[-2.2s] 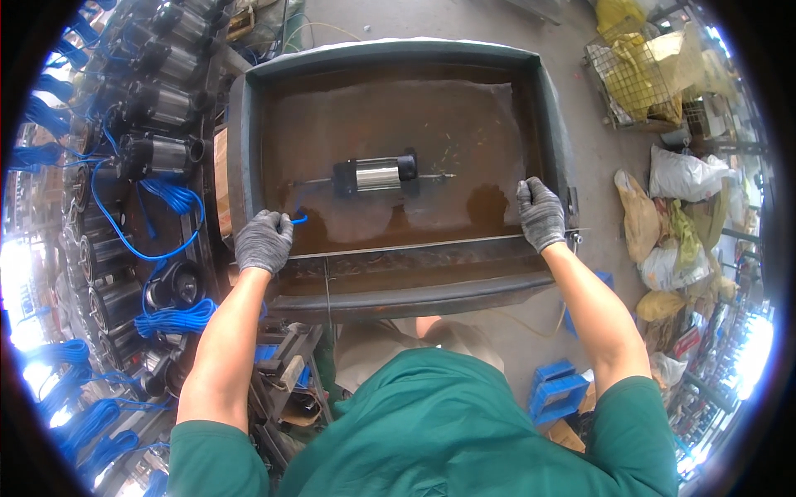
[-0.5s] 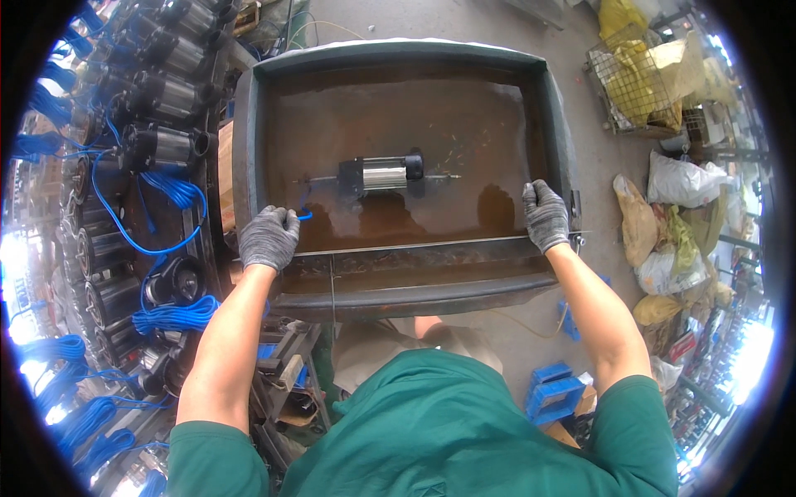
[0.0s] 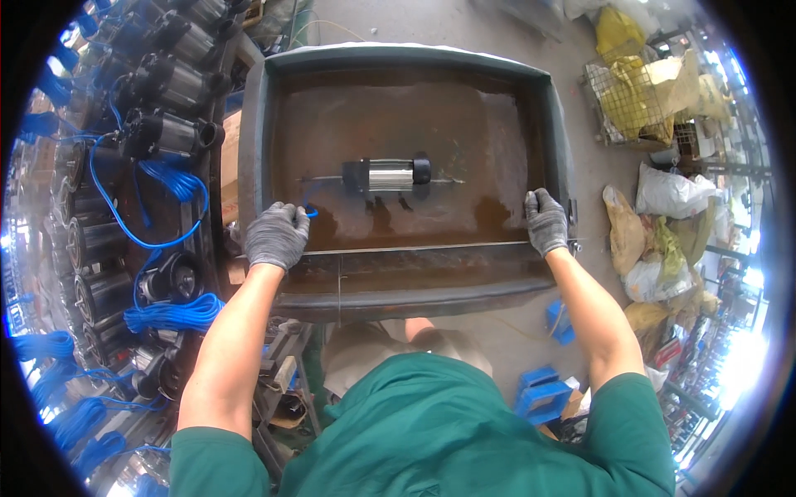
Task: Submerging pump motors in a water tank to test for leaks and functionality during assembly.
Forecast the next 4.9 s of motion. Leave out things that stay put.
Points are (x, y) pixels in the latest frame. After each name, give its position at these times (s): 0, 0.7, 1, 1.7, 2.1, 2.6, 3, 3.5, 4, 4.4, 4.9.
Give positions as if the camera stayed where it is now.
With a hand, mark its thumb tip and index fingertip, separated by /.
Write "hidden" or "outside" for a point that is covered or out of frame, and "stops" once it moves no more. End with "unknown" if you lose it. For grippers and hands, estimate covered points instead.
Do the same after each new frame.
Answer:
steel and black pump motor: (388, 175) (384, 177) (384, 176) (402, 197) (408, 265) (379, 295) (377, 295) (385, 295) stops
metal T-handle rod: (323, 178) (323, 178) (323, 178) (323, 189) (303, 243) (291, 296) (301, 279) (315, 278) stops
left hand: (300, 209)/(292, 219) (307, 216)/(301, 209) (310, 215)/(304, 207) (191, 247)/(191, 237) (261, 385)/(260, 371) (294, 344)/(267, 321) (285, 296)/(283, 273) (291, 264)/(300, 276) (291, 269)/(303, 273) (297, 288)/(293, 274) (295, 264)/(301, 266)
right hand: (530, 193)/(533, 200) (428, 159)/(446, 147) (423, 166)/(437, 146) (474, 174)/(468, 161) (485, 242)/(481, 241) (422, 286)/(426, 279) (419, 291)/(423, 280) (429, 289)/(432, 283) (433, 291)/(432, 288) (429, 291)/(432, 287) (438, 288)/(433, 284)

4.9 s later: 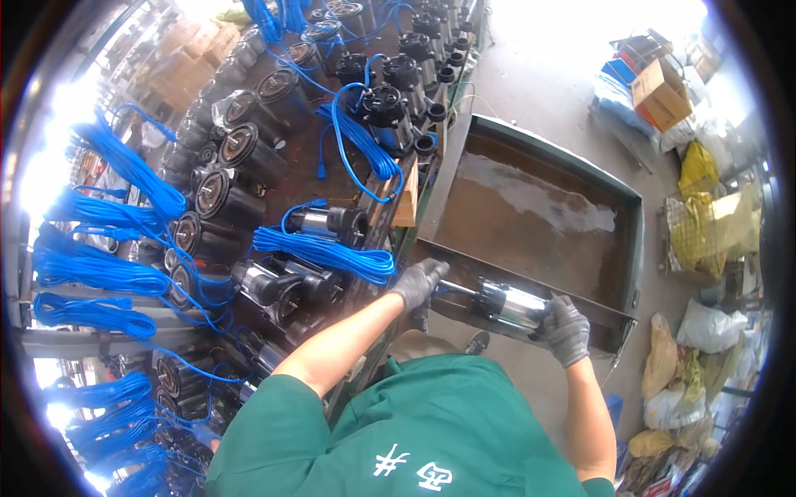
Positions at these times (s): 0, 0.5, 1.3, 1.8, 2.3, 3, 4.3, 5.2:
steel and black pump motor: (514, 308) (514, 308) (508, 308) (503, 305) (503, 304) (496, 302) (459, 275) (491, 298)
metal T-handle rod: (453, 287) (456, 287) (433, 273) (448, 242) (447, 250) stops
left hand: (447, 267)/(442, 273) (445, 269)/(447, 267) (421, 285)/(429, 262) (433, 257)/(432, 247) (418, 249)/(427, 240) (473, 315)/(462, 283) (395, 290)/(394, 282) (427, 291)/(427, 296)
right hand: (550, 313)/(549, 309) (548, 313)/(548, 304) (544, 312)/(545, 312) (544, 310)/(545, 310) (541, 309)/(543, 309) (554, 316)/(551, 341) (543, 320)/(538, 325) (553, 319)/(552, 310)

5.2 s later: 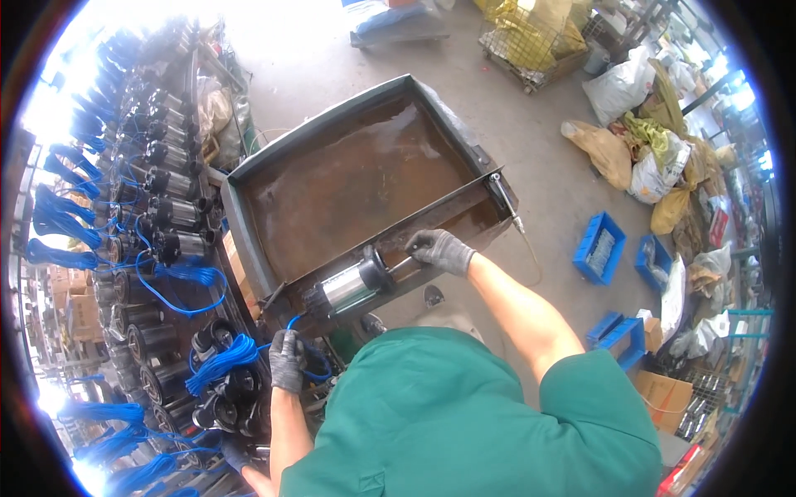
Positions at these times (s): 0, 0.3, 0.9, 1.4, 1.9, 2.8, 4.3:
steel and black pump motor: (350, 287) (375, 270) (406, 260) stops
metal T-handle rod: (403, 263) (481, 204) (503, 211) hidden hidden hidden hidden
left hand: (291, 331)/(295, 334) (282, 329)/(290, 333) (359, 331)/(362, 320) (232, 314)/(233, 305) (211, 316)/(210, 309) (220, 314)/(217, 304) (381, 305)/(367, 291)
right hand: (410, 254)/(403, 248) (493, 207)/(494, 203) (493, 219)/(491, 207) (449, 229)/(445, 216) (509, 249)/(505, 237) (497, 273)/(493, 260) (433, 277)/(434, 270)

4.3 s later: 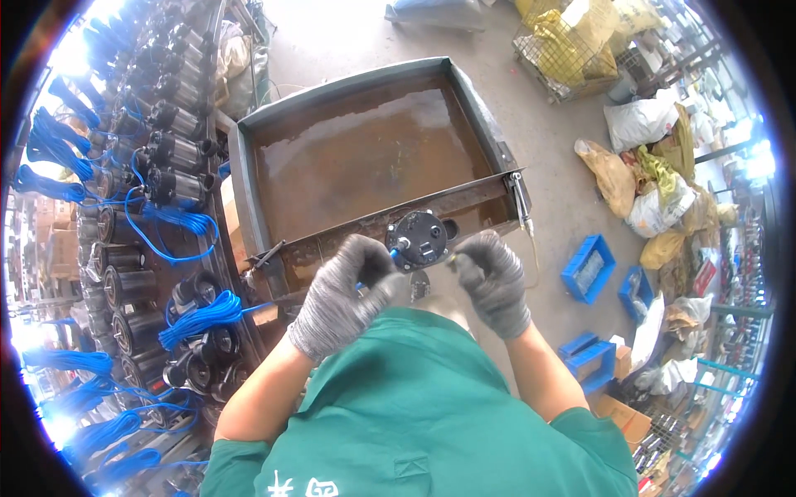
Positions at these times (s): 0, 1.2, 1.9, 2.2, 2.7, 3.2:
left hand: (398, 283)/(385, 266) (377, 286)/(374, 268) (349, 293)/(345, 279) (318, 323)/(315, 311) (232, 308)/(238, 284) (209, 332)/(222, 306)
right hand: (451, 262)/(455, 256) (442, 266)/(435, 255) (457, 268)/(442, 246) (393, 289)/(375, 282) (376, 305)/(368, 287) (364, 290)/(351, 281)

